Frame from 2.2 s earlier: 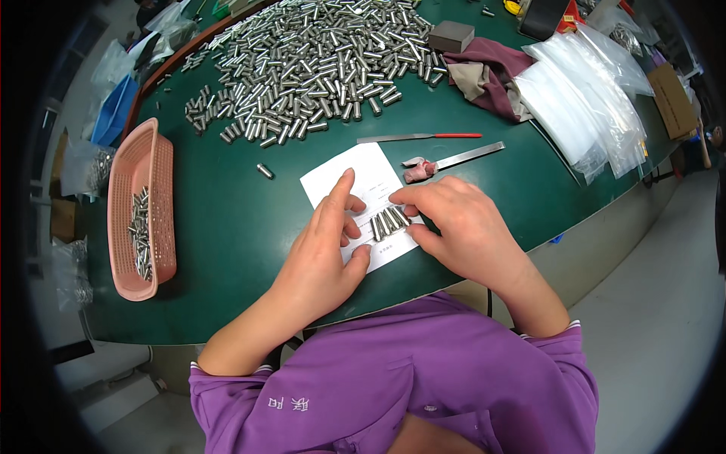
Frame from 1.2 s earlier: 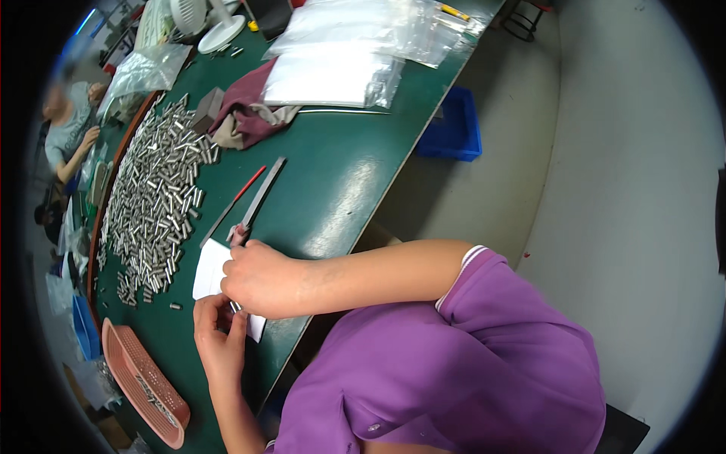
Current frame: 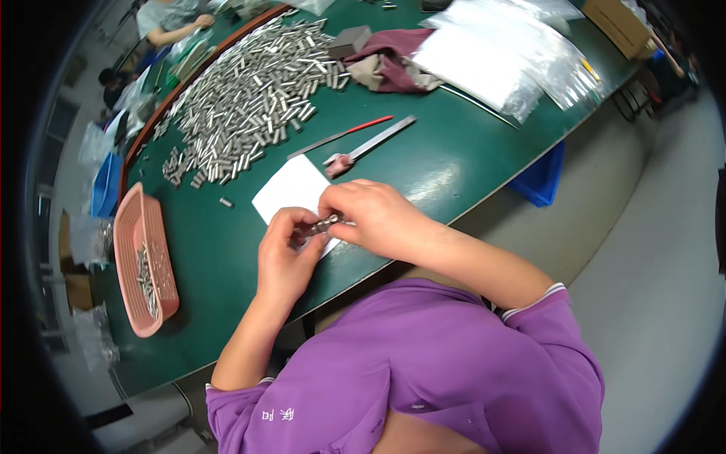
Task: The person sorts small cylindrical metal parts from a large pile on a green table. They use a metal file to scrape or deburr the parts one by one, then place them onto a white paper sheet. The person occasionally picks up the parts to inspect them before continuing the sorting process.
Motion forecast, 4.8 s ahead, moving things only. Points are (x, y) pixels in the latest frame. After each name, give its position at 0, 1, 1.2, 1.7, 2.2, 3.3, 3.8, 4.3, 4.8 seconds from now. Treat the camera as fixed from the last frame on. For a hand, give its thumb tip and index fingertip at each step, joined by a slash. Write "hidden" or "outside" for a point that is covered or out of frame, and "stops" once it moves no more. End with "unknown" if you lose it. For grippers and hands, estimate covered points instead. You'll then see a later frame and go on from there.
bunch of metal pins: (321, 226) (309, 234) (305, 233) (308, 228) (313, 205) (305, 214) (208, 226) hidden hidden
left hand: (324, 239)/(311, 220) (311, 241)/(305, 217) (307, 241)/(300, 217) (311, 237)/(311, 215) (274, 211)/(297, 211) (285, 218)/(298, 203) (193, 218)/(202, 213) (117, 275)/(113, 264) (266, 143)/(256, 125)
right hand: (334, 232)/(332, 214) (322, 236)/(312, 226) (318, 234)/(309, 224) (323, 225)/(316, 214) (339, 167)/(328, 186) (316, 204)/(308, 198) (310, 200)/(296, 183) (330, 152)/(317, 132) (286, 126)/(274, 111)

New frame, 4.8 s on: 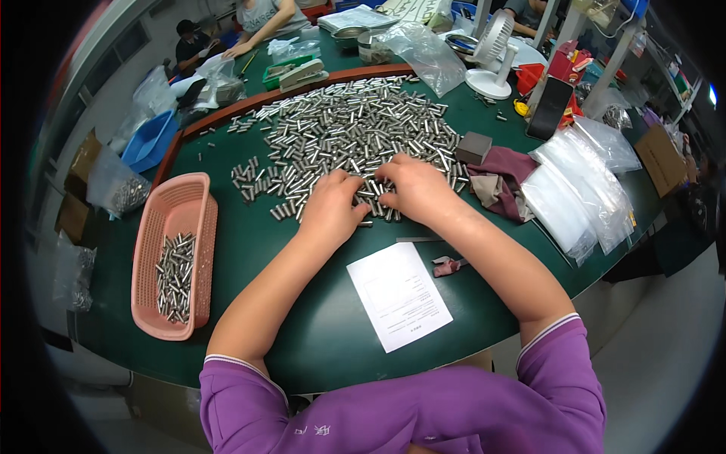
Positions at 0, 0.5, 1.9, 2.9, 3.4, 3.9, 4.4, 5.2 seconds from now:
bunch of metal pins: (372, 191) (380, 185) (375, 277) (391, 296) (388, 297) (387, 299) (397, 301) (387, 304)
left hand: (362, 206)/(359, 183) (370, 196)/(368, 180) (369, 284)/(370, 278) (368, 320)/(369, 289) (374, 320)/(380, 285) (375, 318)/(378, 279) (368, 316)/(369, 266) (381, 321)/(385, 266)
right hand: (387, 199)/(381, 178) (386, 197)/(374, 179) (392, 277)/(384, 269) (416, 294)/(418, 285) (409, 299)/(410, 285) (400, 308)/(394, 277) (416, 304)/(393, 288) (414, 302)/(405, 298)

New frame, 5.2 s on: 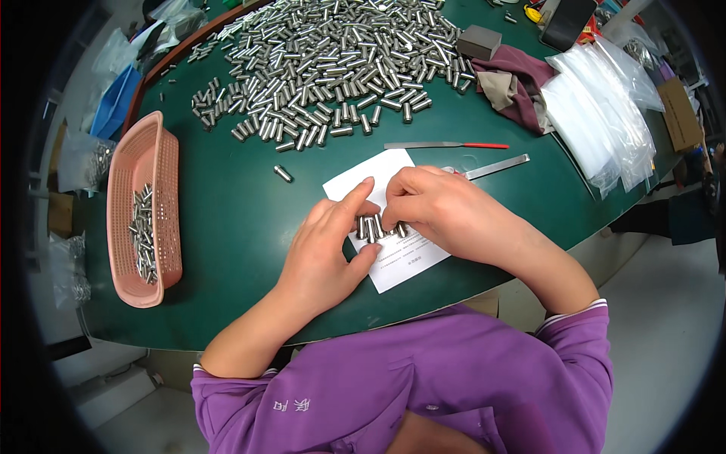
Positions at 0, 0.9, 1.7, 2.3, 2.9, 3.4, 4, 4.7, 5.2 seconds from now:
bunch of metal pins: (378, 228) (396, 217) (404, 211) (390, 220) (382, 225) (388, 222) (395, 219) (393, 222) (399, 219)
left hand: (372, 249)/(372, 181) (376, 259)/(371, 181) (365, 247)/(355, 170) (353, 243)/(347, 169) (349, 241)/(342, 168) (353, 243)/(348, 170) (367, 247)/(359, 174) (381, 254)/(373, 195) (399, 232)/(384, 204)
right hand: (411, 225)/(400, 221) (434, 212)/(411, 191) (442, 198)/(416, 178) (431, 210)/(407, 192) (429, 222)/(400, 202) (433, 213)/(405, 195) (436, 206)/(409, 187) (433, 215)/(406, 195) (435, 206)/(412, 187)

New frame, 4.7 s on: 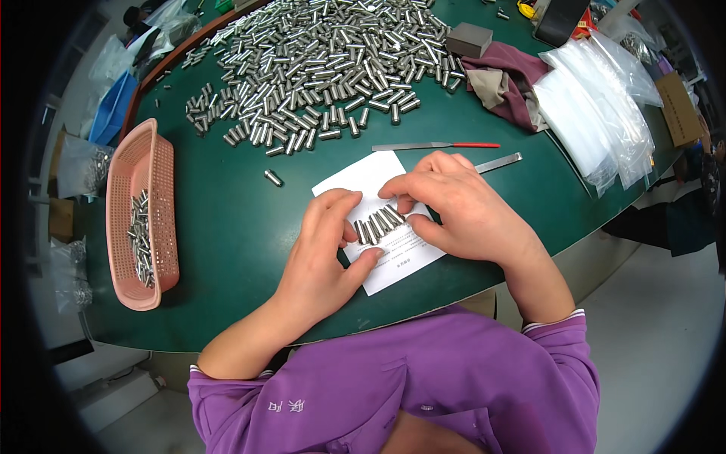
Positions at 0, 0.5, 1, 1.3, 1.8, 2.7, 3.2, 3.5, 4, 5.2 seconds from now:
red-handled metal file: (437, 145) (437, 145) (435, 153) (436, 140) (406, 185) (420, 166) (417, 165) (384, 181) (398, 168) (434, 144)
small metal pin: hidden (386, 218) (378, 202) (371, 193) (372, 196) (366, 185) (363, 181) (368, 182) (368, 179) (351, 169)
left hand: (372, 256)/(361, 198) (389, 234)/(373, 206) (379, 221)/(364, 193) (377, 211)/(360, 184) (379, 211)/(362, 184) (369, 202)/(357, 174) (368, 198)/(358, 167) (369, 195)/(360, 165) (366, 194)/(363, 163) (354, 182)/(349, 148)
right hand: (422, 216)/(394, 198) (424, 208)/(399, 189) (439, 157)/(440, 150) (434, 145)/(433, 141) (408, 182)/(410, 170) (425, 165)/(428, 145) (421, 165)/(424, 147) (397, 176)/(401, 157) (404, 167)/(411, 152) (435, 144)/(440, 130)

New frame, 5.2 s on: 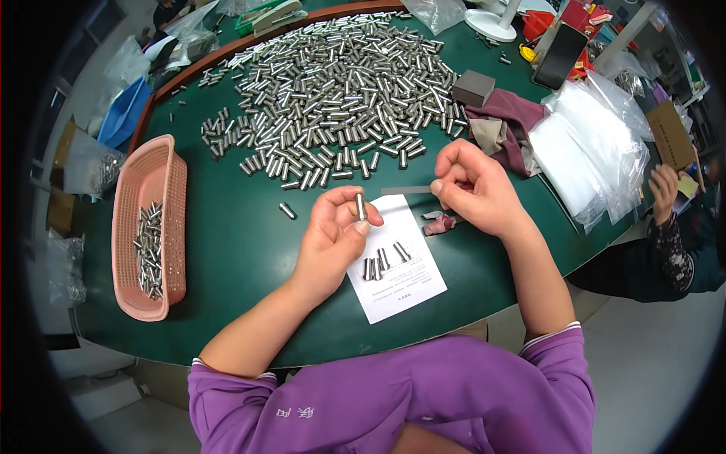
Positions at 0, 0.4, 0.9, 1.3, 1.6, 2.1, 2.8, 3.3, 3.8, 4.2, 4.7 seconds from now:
red-handled metal file: (438, 188) (421, 205) (427, 196) (440, 183) (440, 183) (440, 183) (440, 183) (440, 183) (429, 187) (373, 240) (433, 208)
small metal pin: (362, 208) (370, 213) (360, 214) (345, 267) (359, 271) hidden hidden hidden hidden hidden hidden
small metal pin: hidden hidden hidden hidden hidden (386, 265) (370, 241) (360, 234) (357, 233) (368, 239) (364, 236)
left hand: (364, 220)/(361, 189) (372, 227)/(369, 197) (362, 227)/(355, 195) (343, 282)/(337, 255) (364, 285)/(368, 240) (381, 280)/(385, 226) (366, 256)/(347, 200) (358, 250)/(340, 196) (361, 249)/(356, 211) (367, 254)/(363, 221) (366, 253)/(363, 222)
right hand: (439, 189)/(443, 175) (418, 206)/(423, 189) (427, 198)/(430, 183) (442, 194)/(441, 181) (406, 271)/(398, 243) (413, 267)/(404, 249) (426, 252)/(421, 218) (433, 212)/(431, 186) (431, 195)/(436, 187) (388, 235)/(388, 223) (427, 210)/(432, 195)

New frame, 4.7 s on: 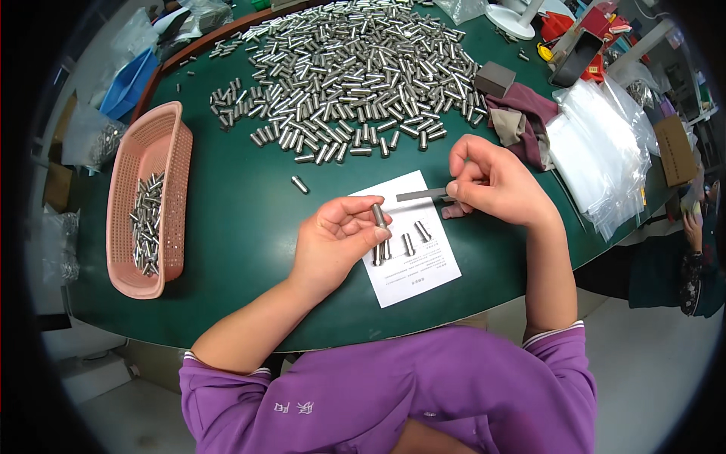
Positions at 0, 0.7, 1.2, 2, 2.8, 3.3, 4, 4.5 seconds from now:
bunch of metal pins: (399, 244) (399, 244) (399, 244) (399, 244) (399, 244) (405, 243) (422, 234) (403, 245)
red-handled metal file: (453, 191) (444, 192) (392, 218) (435, 191) (459, 171) stops
small metal pin: (379, 216) (376, 214) (383, 217) (376, 214) (354, 249) (387, 251) hidden hidden
left hand: (381, 233)/(379, 201) (379, 231)/(376, 198) (384, 236)/(381, 200) (376, 227)/(376, 194) (348, 266)/(350, 238) (386, 270)/(387, 230) (374, 262)/(395, 215) (374, 260)/(404, 218)
right hand: (447, 192)/(452, 178) (435, 196)/(439, 175) (411, 212)/(413, 189) (429, 195)/(432, 176) (461, 175)/(462, 169) (435, 247)/(444, 224) (445, 234)/(447, 215) (425, 245)/(421, 222)

